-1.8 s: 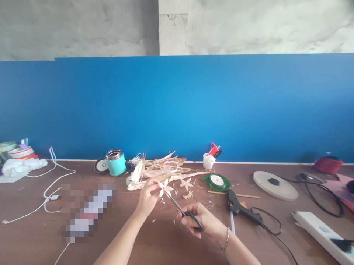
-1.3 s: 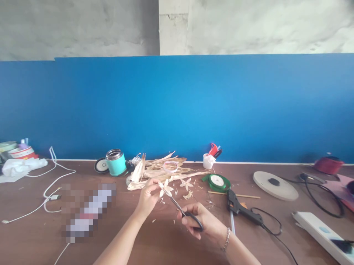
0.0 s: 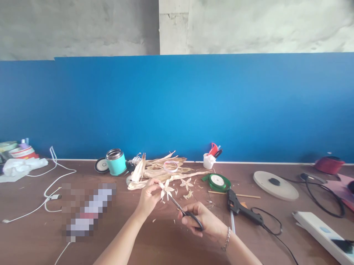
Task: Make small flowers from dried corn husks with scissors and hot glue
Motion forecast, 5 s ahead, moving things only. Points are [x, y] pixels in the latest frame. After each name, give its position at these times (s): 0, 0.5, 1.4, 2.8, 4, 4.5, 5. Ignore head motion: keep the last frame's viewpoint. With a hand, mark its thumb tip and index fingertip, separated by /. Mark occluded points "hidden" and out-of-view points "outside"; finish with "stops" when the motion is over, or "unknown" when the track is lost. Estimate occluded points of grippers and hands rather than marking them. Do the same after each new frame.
black-handled scissors: [183, 212] [182, 211] [183, 210] [183, 209] [183, 210] [185, 208] [186, 205]
star-shaped corn husk flower: [166, 189] [158, 181] [163, 185] stops
left hand: [165, 190]/[166, 191] [157, 184]/[157, 189] [160, 187]/[161, 191] [161, 187]/[161, 192] [161, 187]/[162, 191] [158, 186]/[161, 191] [161, 187]/[164, 193]
right hand: [182, 221]/[181, 221] [180, 223]/[180, 219] [180, 217]/[179, 217] [181, 217]/[180, 218] [179, 217]/[180, 219] [182, 214]/[181, 214] [182, 211]/[182, 211]

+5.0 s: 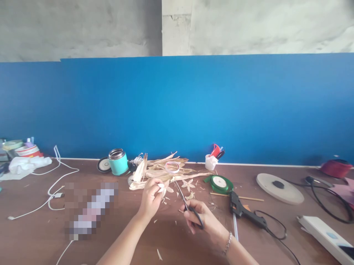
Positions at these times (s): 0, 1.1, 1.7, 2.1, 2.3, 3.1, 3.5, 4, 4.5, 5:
black-handled scissors: [188, 207] [182, 211] stops
right hand: [183, 212]/[183, 213] [177, 217]/[178, 217] [177, 217]/[179, 217] [177, 217]/[179, 217] [177, 217]/[178, 217] [177, 217]/[179, 218] [177, 217]/[179, 218] [177, 218]/[179, 219] [179, 221]/[181, 220] [178, 223]/[180, 222]

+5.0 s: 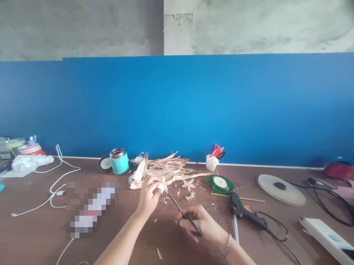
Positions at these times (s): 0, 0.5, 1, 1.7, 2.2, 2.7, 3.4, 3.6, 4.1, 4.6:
right hand: [179, 222]/[180, 222] [179, 224]/[180, 224] [179, 225]/[180, 225] [178, 222]/[180, 223] [179, 222]/[180, 223] [179, 222]/[181, 223] [182, 218]/[180, 212] [184, 218]/[181, 214] [185, 218]/[182, 214] [186, 216]/[182, 217]

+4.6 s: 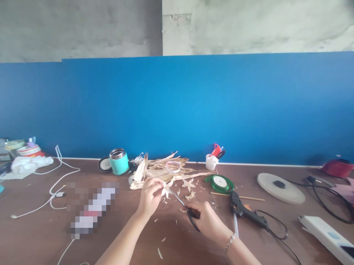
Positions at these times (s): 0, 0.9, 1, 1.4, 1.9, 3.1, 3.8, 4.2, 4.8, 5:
black-handled scissors: [186, 208] [197, 196] [195, 197] [192, 199] [184, 209] [183, 212] stops
star-shaped corn husk flower: [166, 189] [177, 201] [180, 204] [180, 202] [166, 188] [163, 186] stops
left hand: [163, 186]/[166, 190] [175, 199]/[178, 205] [177, 202]/[182, 209] [179, 202]/[180, 205] [163, 189]/[165, 190] stops
right hand: [186, 216]/[183, 216] [188, 203]/[190, 196] [186, 205]/[188, 197] [183, 209]/[186, 199] [180, 214]/[180, 214] [176, 218]/[179, 221] stops

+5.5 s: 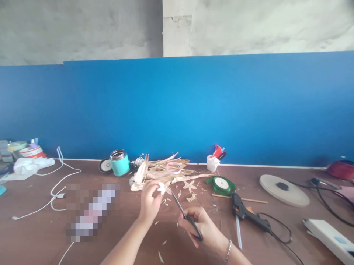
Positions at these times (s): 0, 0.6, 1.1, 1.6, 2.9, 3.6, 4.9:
star-shaped corn husk flower: [164, 188] [164, 188] [164, 188] [166, 189] [171, 194] [169, 192] [168, 192]
left hand: [163, 188]/[164, 191] [162, 188]/[163, 191] [162, 188]/[163, 191] [164, 189]/[166, 193] [169, 194]/[170, 200] [167, 195]/[170, 198] [166, 194]/[168, 197]
right hand: [177, 220]/[181, 226] [177, 221]/[182, 226] [178, 221]/[183, 224] [185, 227]/[184, 228] [184, 230]/[184, 230] [184, 228]/[185, 229] [184, 227]/[185, 228]

